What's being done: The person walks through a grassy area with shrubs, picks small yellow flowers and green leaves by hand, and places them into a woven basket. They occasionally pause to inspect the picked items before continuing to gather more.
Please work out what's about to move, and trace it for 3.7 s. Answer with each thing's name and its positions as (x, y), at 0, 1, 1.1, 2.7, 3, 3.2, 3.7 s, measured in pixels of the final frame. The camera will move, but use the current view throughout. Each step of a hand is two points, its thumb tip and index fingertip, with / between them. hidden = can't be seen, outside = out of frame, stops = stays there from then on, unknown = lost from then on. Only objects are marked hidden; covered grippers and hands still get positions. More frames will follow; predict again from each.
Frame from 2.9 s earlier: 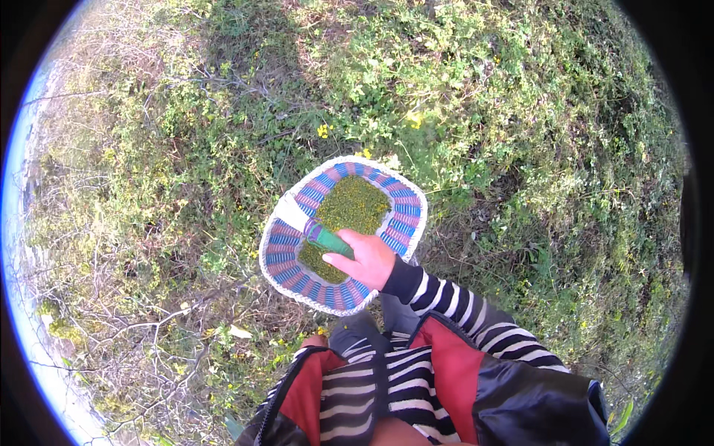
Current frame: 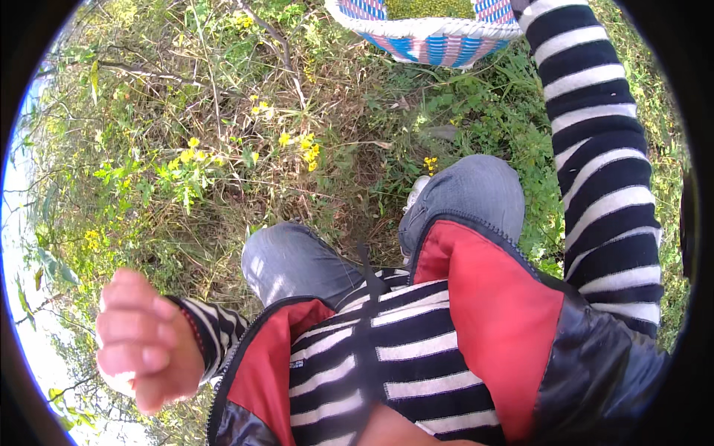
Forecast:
woven blue, pink and white basket: (427, 25) (389, 65) (388, 65) (383, 56) stops
left hand: (176, 380)/(184, 349) (287, 291)/(298, 230) (280, 297)/(288, 237) unknown
right hand: outside (400, 31)/(390, 9) (399, 32)/(388, 8) (444, 33)/(450, 22) (453, 32)/(460, 25) (447, 34)/(453, 28) (399, 132)/(402, 127)

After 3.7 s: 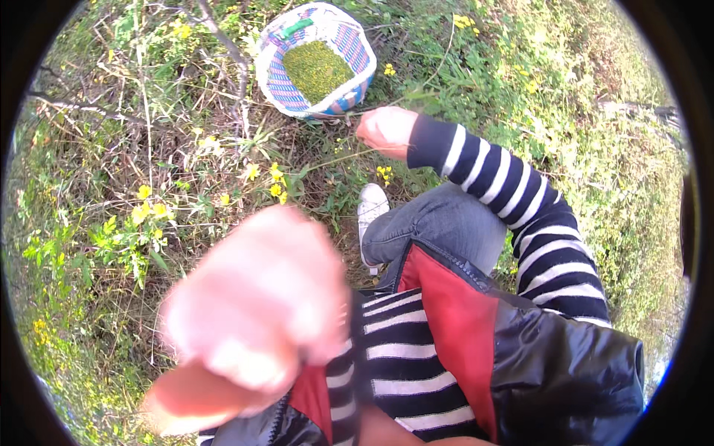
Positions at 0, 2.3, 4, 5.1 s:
green sprig with flower buds: hidden (421, 182) (394, 109) (370, 120)
left hand: (251, 409)/(310, 376) (421, 151)/(423, 140) (389, 114)/(400, 112) (371, 114)/(375, 114)

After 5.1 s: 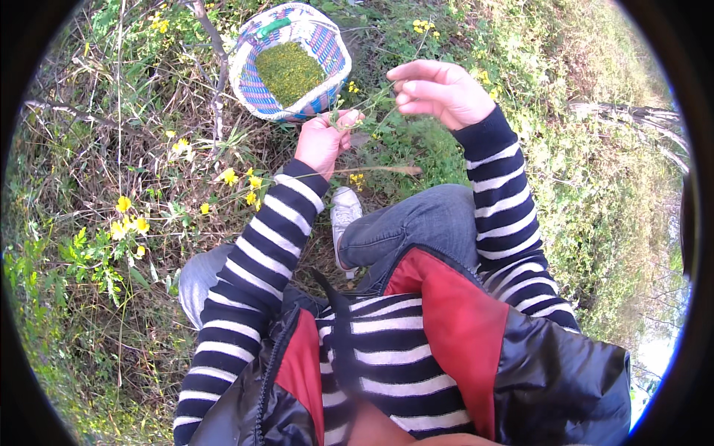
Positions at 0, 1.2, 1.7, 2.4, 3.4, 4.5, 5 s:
green sprig with flower buds: (353, 122) (332, 143) (322, 136) (331, 131) (329, 141) (319, 138) (316, 142)
left hand: (353, 115)/(357, 116) (329, 149)/(337, 163) (341, 151)/(348, 163) (332, 140)/(343, 154) (328, 149)/(343, 159) (311, 142)/(319, 156) (312, 145)/(318, 161)
right hand: (411, 85)/(394, 75) (367, 54)/(361, 52) (332, 134)/(302, 104) (357, 109)/(344, 82) (344, 50)/(341, 36) (333, 106)/(328, 104) (496, 32)/(499, 5)

